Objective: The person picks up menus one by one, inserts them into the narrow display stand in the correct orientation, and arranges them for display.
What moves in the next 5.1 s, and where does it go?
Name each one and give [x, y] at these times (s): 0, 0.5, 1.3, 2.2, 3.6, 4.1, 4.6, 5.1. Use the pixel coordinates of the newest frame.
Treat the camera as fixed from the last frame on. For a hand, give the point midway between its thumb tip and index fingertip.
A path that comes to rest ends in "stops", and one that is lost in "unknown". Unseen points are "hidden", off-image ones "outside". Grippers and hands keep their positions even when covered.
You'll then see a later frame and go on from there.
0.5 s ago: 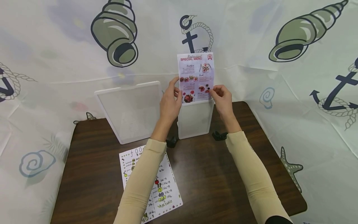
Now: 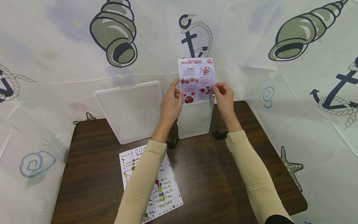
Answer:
pink printed special menu sheet: [197, 82] [197, 84] [197, 87] [197, 90] [197, 96] [198, 97] [197, 100] [196, 102]

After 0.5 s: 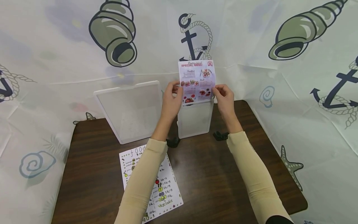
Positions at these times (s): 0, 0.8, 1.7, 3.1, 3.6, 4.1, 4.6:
pink printed special menu sheet: [197, 84] [197, 87] [197, 90] [197, 96] [198, 97] [197, 100] [196, 102]
right hand: [208, 89] [208, 86] [207, 90] [207, 88] [211, 82] [211, 80] [210, 83]

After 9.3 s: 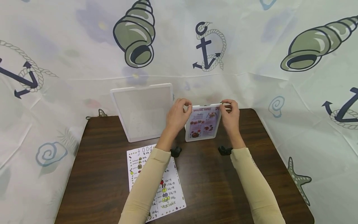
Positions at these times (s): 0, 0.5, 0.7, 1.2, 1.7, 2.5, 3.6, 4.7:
left hand: [186, 106] [174, 108] [163, 112] [137, 126] [129, 143] [128, 160] [126, 164] [129, 164]
right hand: [217, 103] [213, 105] [208, 107] [190, 115] [179, 132] [171, 153] [169, 155] [166, 157]

